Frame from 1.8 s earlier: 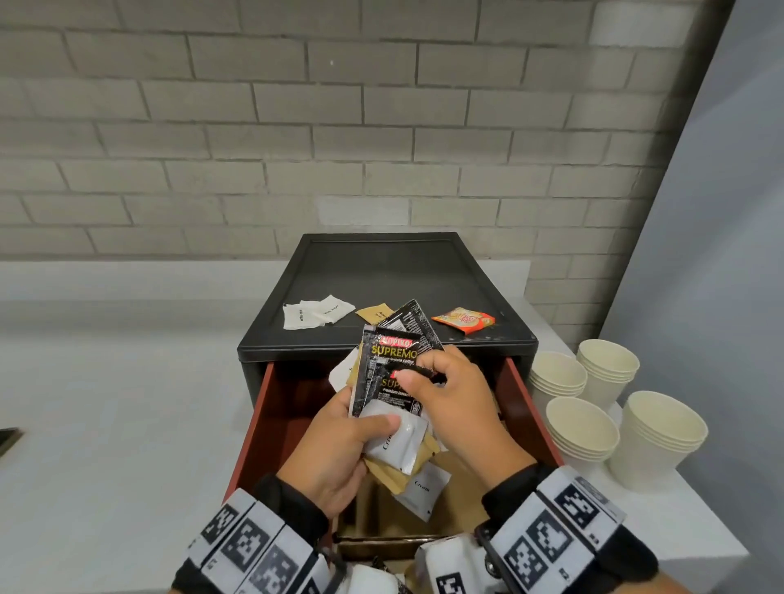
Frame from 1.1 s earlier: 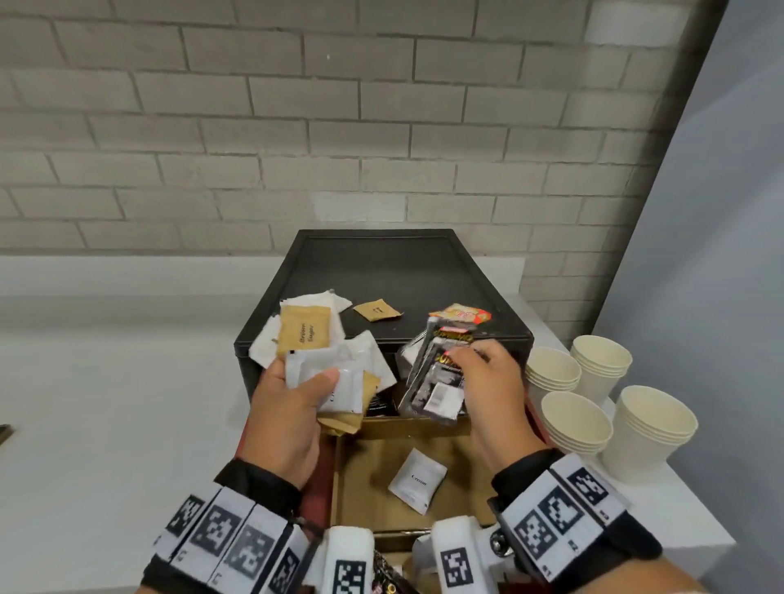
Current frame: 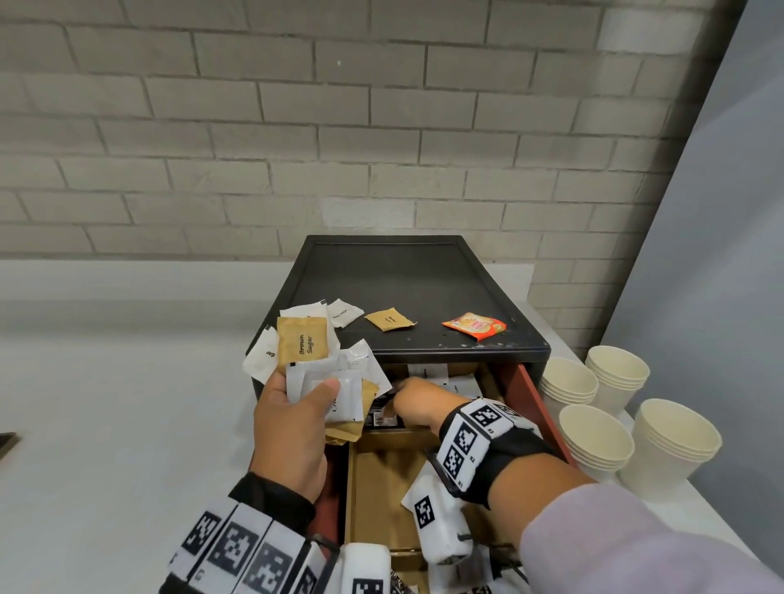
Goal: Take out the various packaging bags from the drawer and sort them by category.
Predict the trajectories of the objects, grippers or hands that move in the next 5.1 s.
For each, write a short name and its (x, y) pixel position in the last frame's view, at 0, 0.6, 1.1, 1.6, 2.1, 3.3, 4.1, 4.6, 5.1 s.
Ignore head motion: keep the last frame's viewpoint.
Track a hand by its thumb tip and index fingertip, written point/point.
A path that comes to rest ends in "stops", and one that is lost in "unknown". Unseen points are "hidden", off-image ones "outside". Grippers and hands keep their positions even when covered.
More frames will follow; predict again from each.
bunch of white and brown sachets: (325, 376) (329, 379) (388, 414) (403, 440) (394, 417) (358, 397) (354, 395) (360, 400) (336, 389)
brown sugar packet: (303, 339) (309, 340) (377, 365) (420, 391) (447, 322) (398, 323) stops
white sugar packet: hidden hidden (394, 343) (405, 357) (397, 352) (352, 290) hidden hidden hidden
white sugar packet: hidden hidden hidden (370, 376) (353, 364) (325, 353) (342, 285) hidden hidden
white sugar packet: hidden hidden hidden hidden hidden hidden hidden (332, 353) (343, 330)
left hand: (335, 376)/(316, 339) (338, 378)/(323, 348) (391, 412)/(395, 375) (411, 439)/(416, 404) (399, 418)/(398, 383) (376, 402)/(371, 371) (369, 398)/(363, 370) (364, 393)/(355, 357) (345, 384)/(331, 353)
right hand: (391, 406)/(392, 403) (410, 387)/(413, 410) (400, 351)/(403, 331) (409, 351)/(414, 357) (441, 307)/(439, 305) (359, 291)/(354, 280) (361, 276)/(356, 265) (336, 355)/(336, 339) (376, 330)/(367, 349)

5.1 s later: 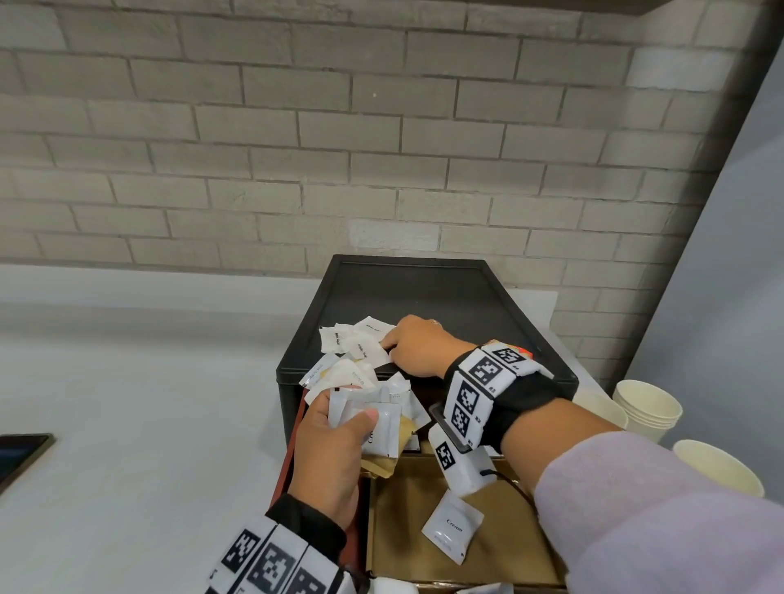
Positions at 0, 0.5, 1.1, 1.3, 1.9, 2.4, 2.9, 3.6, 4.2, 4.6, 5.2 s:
bunch of white and brown sachets: (364, 412) (366, 412) (371, 416) (377, 419) (373, 416) (363, 407) (368, 414) (367, 413) (370, 414) (370, 416) (391, 424)
white creamer sachet: hidden hidden hidden hidden hidden outside outside outside outside (489, 516) (489, 516)
left hand: (372, 407)/(361, 375) (373, 406)/(363, 375) (379, 409)/(369, 377) (382, 408)/(371, 375) (386, 412)/(380, 379) (375, 408)/(369, 375) (379, 404)/(367, 376) (378, 404)/(363, 371) (380, 407)/(366, 374) (381, 410)/(370, 376) (394, 406)/(402, 382)
right hand: (402, 353)/(393, 372) (389, 347)/(386, 332) (360, 350)/(348, 351) (353, 378)/(350, 365) (358, 360)/(363, 357) (406, 325)/(399, 317) (492, 513)/(481, 501) (476, 445)/(473, 428) (495, 592)/(500, 570) (494, 449)/(478, 456) (389, 449)/(390, 369)

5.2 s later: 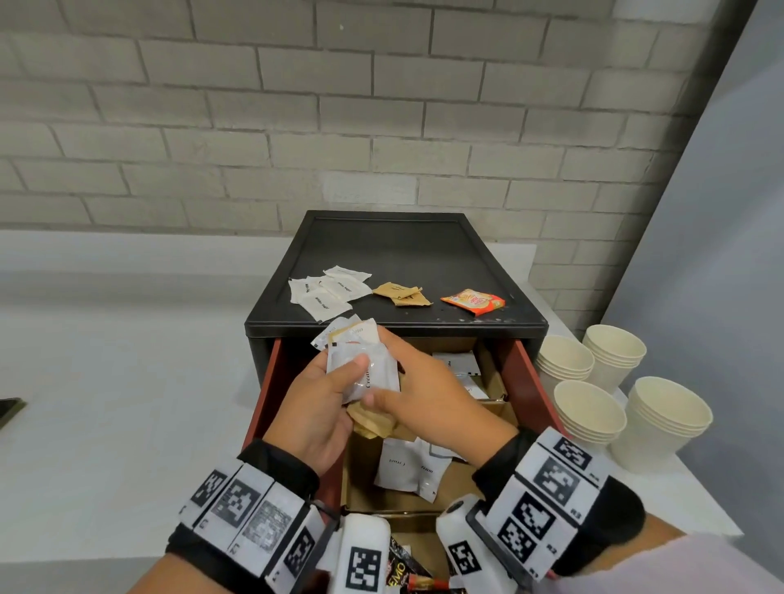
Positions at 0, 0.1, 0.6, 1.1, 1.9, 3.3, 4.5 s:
bunch of white and brown sachets: (361, 370) (365, 370) (376, 368) (367, 368) (336, 353) (341, 348) (334, 344)
white creamer sachet: (368, 367) (371, 365) (388, 347) (451, 441) (444, 450) stops
brown sugar packets: (371, 419) (376, 416) (397, 399) (389, 390) (393, 287) stops
left hand: (364, 353)/(371, 329) (363, 351)/(374, 329) (380, 374)/(378, 331) (368, 373)/(365, 332) (344, 360)/(338, 320) (353, 354)/(344, 323) (338, 354)/(338, 339)
right hand: (359, 394)/(360, 318) (365, 386)/(361, 322) (392, 347)/(406, 356) (438, 357)/(436, 341) (396, 290)/(402, 274) (445, 368)/(434, 372) (452, 368)/(439, 358)

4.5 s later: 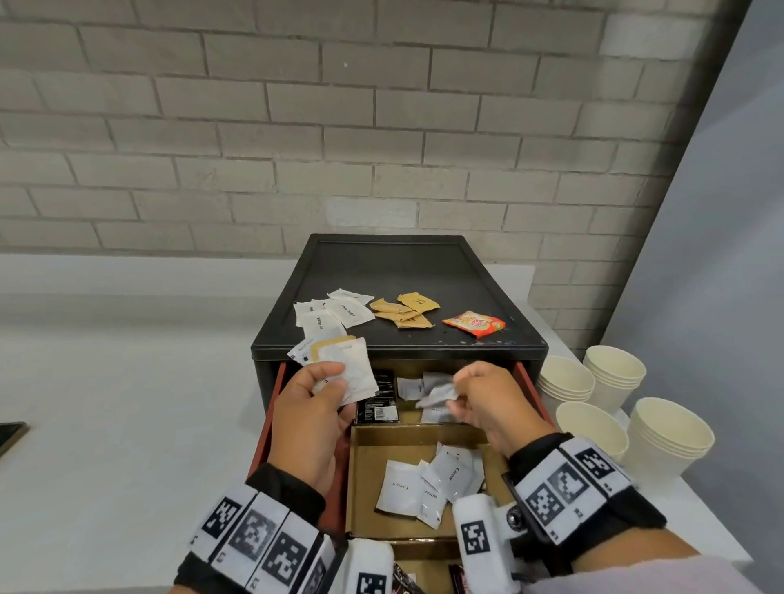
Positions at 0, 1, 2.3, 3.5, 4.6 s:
bunch of white and brown sachets: (339, 367) (382, 404) (352, 393) (344, 383) (354, 393)
white sugar packet: hidden hidden (399, 405) (337, 309) hidden
left hand: (344, 377)/(344, 362) (393, 388)/(410, 381) (379, 388)/(382, 382) (351, 371)/(354, 357) (371, 386)/(378, 368)
right hand: (455, 390)/(442, 381) (362, 434)/(362, 369) (400, 390)/(396, 366) (408, 308)/(409, 282) (384, 410)/(382, 391)

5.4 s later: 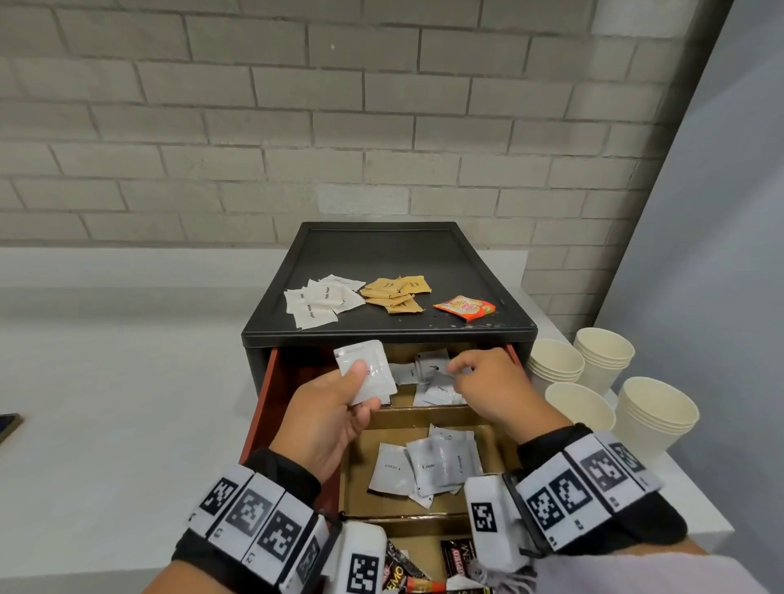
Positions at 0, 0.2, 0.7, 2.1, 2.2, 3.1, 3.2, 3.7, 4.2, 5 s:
bunch of white and brown sachets: (365, 372) (388, 393) hidden hidden hidden hidden hidden hidden hidden hidden
orange Coffee-mate sachet bunched with other packets: hidden hidden hidden outside outside outside (542, 589) (497, 446) (457, 401) (572, 381)
left hand: (365, 364)/(373, 369) (393, 401)/(401, 399) (394, 409)/(393, 391) outside/(508, 536) outside/(502, 549) outside outside (519, 492)/(526, 462) (483, 475)/(488, 424) outside
right hand: (455, 377)/(437, 369) (400, 378)/(392, 358) (507, 333)/(477, 304) (565, 506)/(549, 426) (564, 505)/(549, 424) (569, 505)/(551, 427) (568, 505)/(552, 426) (572, 456)/(551, 393) (413, 424)/(421, 375) (534, 370)/(534, 336)

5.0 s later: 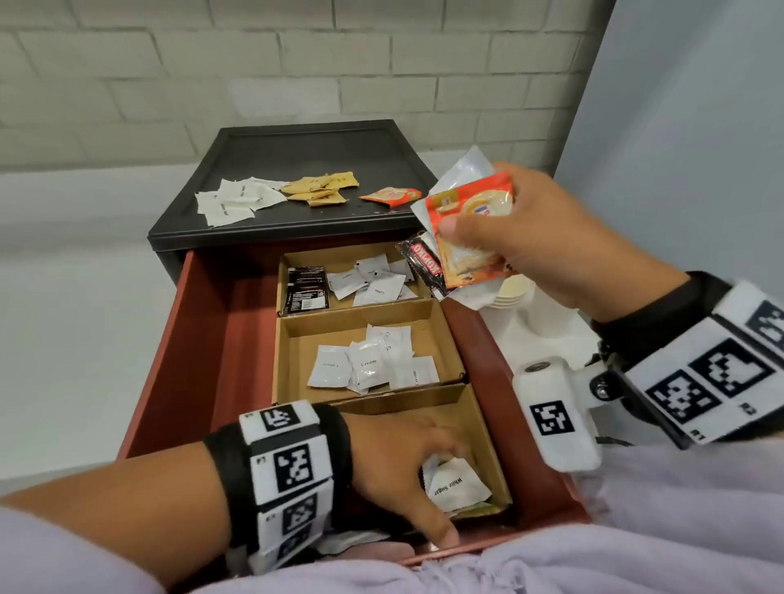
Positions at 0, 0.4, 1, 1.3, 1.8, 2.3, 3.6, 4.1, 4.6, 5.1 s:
orange Coffee-mate sachet bunched with other packets: (469, 233) (465, 248) (466, 251) (470, 251) (406, 280) (410, 293) (415, 257) (427, 244) (364, 230) (312, 263)
orange Coffee-mate sachet with white sugar packet: (457, 485) (454, 499) (460, 499) (445, 401) (359, 332) (373, 338) (359, 283) (365, 269) hidden hidden
black Kopiko Supremo sachet: (381, 486) (381, 486) (381, 486) (381, 486) (381, 486) (381, 486) (391, 465) (387, 377) (317, 284) (287, 289)
left hand: (457, 536)/(469, 450) (465, 488)/(469, 446) (446, 504)/(475, 477) (457, 403)/(451, 395) (378, 315)/(404, 255) (380, 321)/(400, 256) (376, 481)/(407, 425) (384, 405)/(403, 391) (310, 247)/(343, 245) (307, 236)/(340, 241)
right hand: (431, 223)/(435, 194) (421, 235)/(432, 200) (426, 235)/(437, 201) (430, 237)/(437, 208) (367, 274)/(374, 248) (374, 295)/(382, 263) (380, 236)/(402, 203) (392, 227)/(411, 198) (338, 208)/(335, 196) (301, 229)/(301, 234)

